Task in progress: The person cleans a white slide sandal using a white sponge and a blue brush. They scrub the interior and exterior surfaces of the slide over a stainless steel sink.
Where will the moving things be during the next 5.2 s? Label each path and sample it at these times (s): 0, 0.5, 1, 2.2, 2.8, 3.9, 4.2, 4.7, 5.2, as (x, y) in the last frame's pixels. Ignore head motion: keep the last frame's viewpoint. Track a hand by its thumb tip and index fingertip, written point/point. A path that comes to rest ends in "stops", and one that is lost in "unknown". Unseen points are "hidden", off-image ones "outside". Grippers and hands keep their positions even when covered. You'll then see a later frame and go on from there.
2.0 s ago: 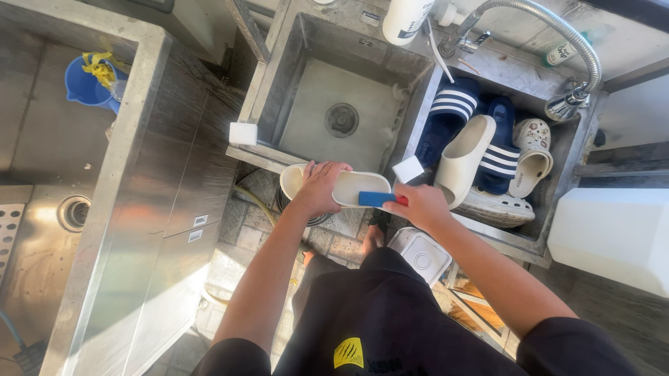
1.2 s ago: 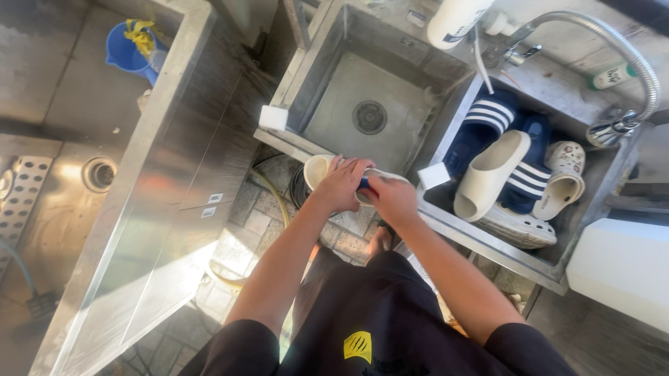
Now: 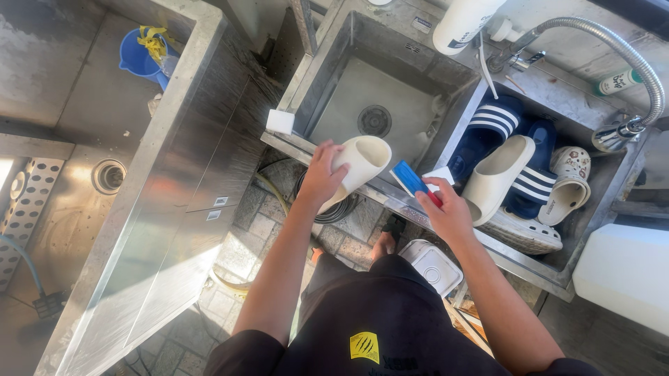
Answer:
white slide sandal: (353, 169) (343, 182) (341, 179) (341, 179) (352, 178) (355, 177) (339, 179) (347, 175) (349, 172)
blue brush with red handle: (425, 193) (404, 180) (388, 172) (407, 183) (400, 187) (439, 177) (505, 207) (557, 122) (566, 93)
left hand: (347, 167)/(341, 147) (363, 202)/(346, 165) (358, 201)/(345, 158) (359, 199)/(325, 168) (346, 163)/(350, 168) (359, 208)/(347, 188) (349, 199)/(342, 183) (356, 194)/(351, 183) (367, 193)/(353, 191)
right hand: (418, 197)/(424, 184) (401, 183)/(396, 170) (380, 178)/(382, 168) (407, 181)/(407, 176) (386, 188)/(398, 167) (427, 180)/(438, 163) (499, 207)/(511, 192) (552, 129)/(555, 123) (543, 116)/(571, 89)

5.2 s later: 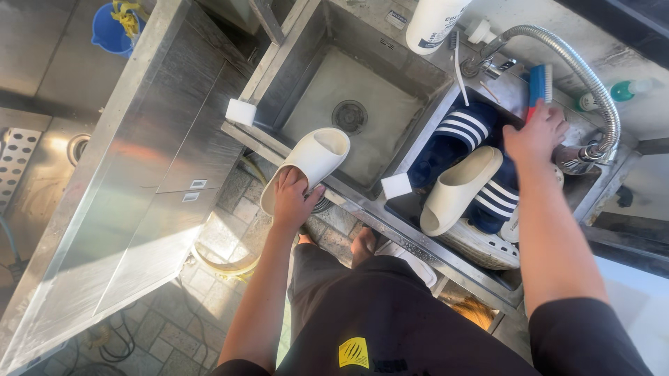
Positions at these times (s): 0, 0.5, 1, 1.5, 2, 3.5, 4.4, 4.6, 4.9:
white slide sandal: (306, 167) (309, 165) (310, 167) (310, 146) (322, 166) (331, 184) stops
blue brush with red handle: (536, 103) (514, 104) stops
white sponge: (396, 186) (408, 190) (395, 188) (381, 187) hidden (362, 204) (358, 173) (381, 187) (392, 193)
left hand: (322, 190)/(310, 186) (298, 196)/(299, 186) (295, 196)/(287, 181) (302, 178)/(286, 159) (337, 235)/(324, 207) (305, 199)/(329, 160) (308, 199)/(332, 162) stops
right hand: (512, 125)/(541, 100) (398, 201)/(405, 179) (389, 200)/(398, 194) (380, 190)/(382, 180) (326, 190)/(326, 181) (365, 210)/(357, 198) (357, 182)/(358, 172) (382, 195)/(386, 189) (390, 198)/(394, 193)

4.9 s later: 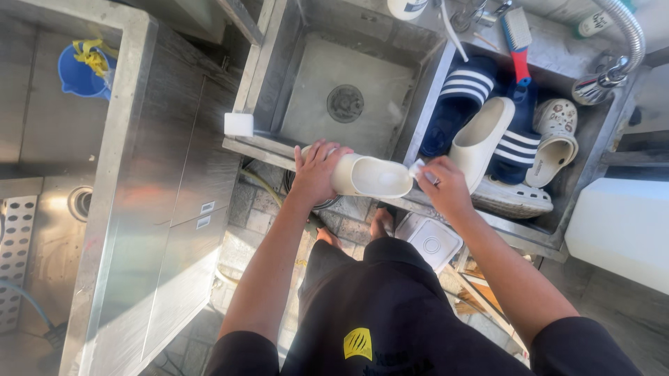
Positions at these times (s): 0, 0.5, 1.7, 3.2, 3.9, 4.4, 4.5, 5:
white slide sandal: (358, 174) (354, 174) (352, 172) (312, 136) (327, 161) stops
white sponge: (417, 169) (412, 179) hidden (364, 146) (376, 165) (366, 173) (367, 171) (371, 180)
left hand: (334, 198)/(349, 153) (333, 195)/(348, 153) (331, 199)/(328, 142) (343, 171)/(323, 168) (330, 194)/(334, 138) (331, 195)/(334, 145) stops
right hand: (418, 175)/(420, 169) (410, 189)/(411, 181) (367, 188)/(357, 180) (366, 156)/(367, 136) (379, 177)/(372, 158) (364, 190)/(359, 180) (372, 194)/(362, 184) (376, 196)/(364, 181)

